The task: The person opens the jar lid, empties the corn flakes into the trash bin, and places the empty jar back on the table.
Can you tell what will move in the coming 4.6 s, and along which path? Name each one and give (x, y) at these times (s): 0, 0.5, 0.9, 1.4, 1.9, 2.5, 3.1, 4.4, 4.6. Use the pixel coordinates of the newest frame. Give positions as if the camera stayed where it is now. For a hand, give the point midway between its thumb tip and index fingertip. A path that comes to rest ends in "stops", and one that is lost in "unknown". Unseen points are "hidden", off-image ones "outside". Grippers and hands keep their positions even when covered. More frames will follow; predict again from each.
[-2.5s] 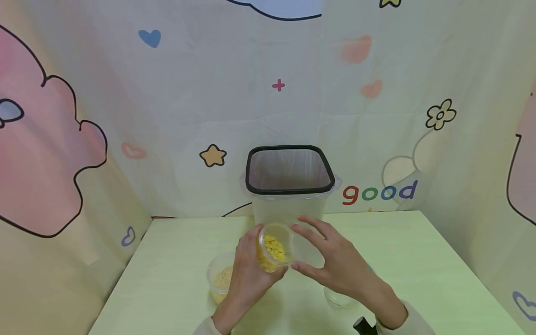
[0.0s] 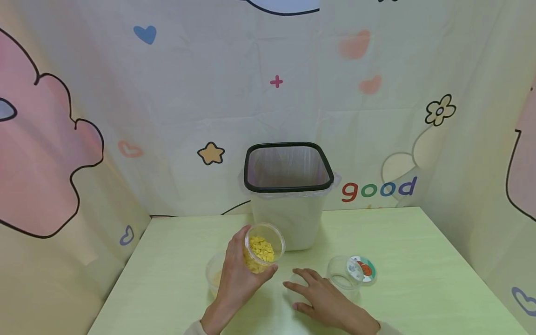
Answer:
clear plastic jar: (263, 249) (263, 249) (263, 250) (260, 248) (257, 243) (254, 230) (250, 205) (252, 174) (253, 167)
left hand: (265, 241) (265, 242) (265, 242) (262, 239) (260, 235) (257, 224) (253, 203) (255, 172) (256, 165)
right hand: (289, 287) (291, 286) (290, 287) (285, 280) (287, 273) (291, 255) (303, 213) (311, 159) (312, 156)

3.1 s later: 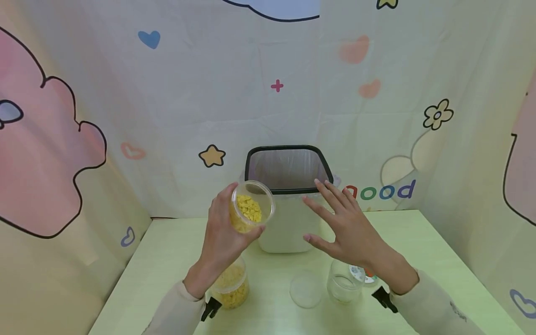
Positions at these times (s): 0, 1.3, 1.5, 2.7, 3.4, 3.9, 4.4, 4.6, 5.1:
clear plastic jar: (250, 207) (253, 175) (254, 169) (255, 152) (261, 147) (264, 146) (264, 148) stops
left hand: (253, 204) (256, 174) (257, 167) (257, 153) (264, 147) (266, 146) (268, 148) stops
right hand: (303, 214) (311, 161) (312, 158) (321, 166) stops

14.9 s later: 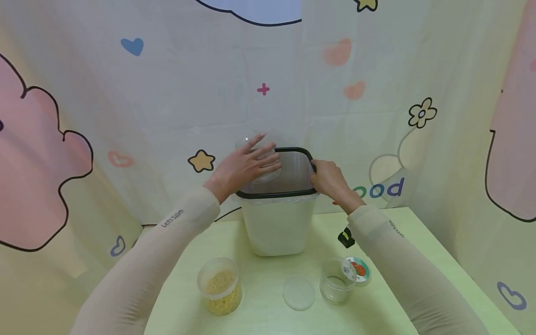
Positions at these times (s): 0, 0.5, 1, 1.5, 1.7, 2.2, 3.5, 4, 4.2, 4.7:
clear plastic jar: (261, 160) (257, 148) (258, 156) (259, 157) (258, 156) (254, 155) (240, 159) (238, 167) (238, 170) (239, 179)
left hand: (262, 168) (258, 157) (259, 165) (260, 166) (258, 163) (255, 158) (238, 159) (236, 167) (237, 171) (238, 178)
right hand: (312, 167) (313, 167) (312, 167) (312, 167) (313, 167) (312, 167) (310, 167) (308, 162) (307, 160) (305, 159)

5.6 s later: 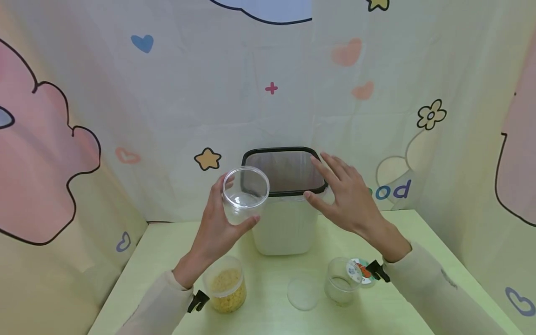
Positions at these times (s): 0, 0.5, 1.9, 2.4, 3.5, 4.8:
clear plastic jar: (245, 195) (249, 211) (258, 253) (261, 262) (272, 277) (268, 280)
left hand: (248, 194) (253, 209) (261, 247) (264, 256) (272, 270) (269, 270)
right hand: (308, 177) (306, 194) (302, 239) (297, 251) unknown

